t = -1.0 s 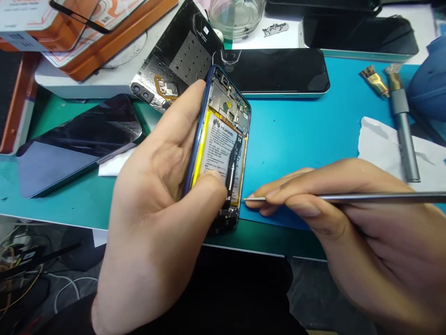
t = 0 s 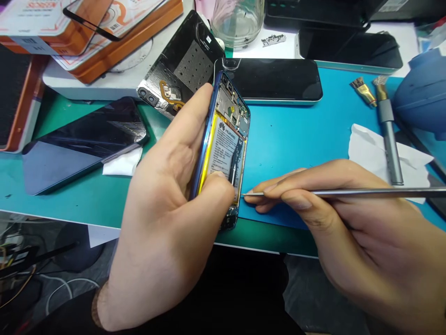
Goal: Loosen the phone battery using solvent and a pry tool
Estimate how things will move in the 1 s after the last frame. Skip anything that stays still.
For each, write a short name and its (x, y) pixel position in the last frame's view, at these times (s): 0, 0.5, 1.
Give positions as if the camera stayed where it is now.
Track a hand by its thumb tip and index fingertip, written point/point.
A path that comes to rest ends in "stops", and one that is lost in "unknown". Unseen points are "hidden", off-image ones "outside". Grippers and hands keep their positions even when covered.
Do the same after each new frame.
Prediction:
left hand: (227, 163)/(211, 57) (215, 121)/(154, 24) (219, 133)/(164, 32)
right hand: (280, 184)/(262, 195) (278, 194)/(261, 204) (275, 187)/(260, 197)

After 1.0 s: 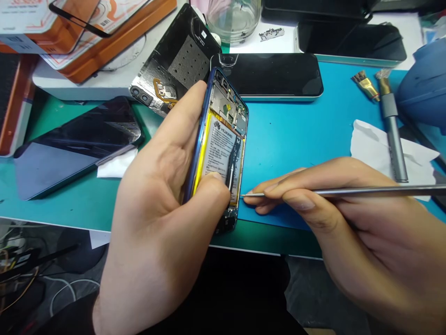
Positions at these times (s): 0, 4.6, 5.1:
opened blue Huawei phone with exposed battery: (219, 151) (226, 160) (218, 162)
long silver metal pry tool: (350, 192) (350, 182) hidden
left hand: (215, 133)/(155, 26) (248, 161)/(212, 79) unknown
right hand: (275, 188)/(259, 199) (295, 177)/(270, 199) unknown

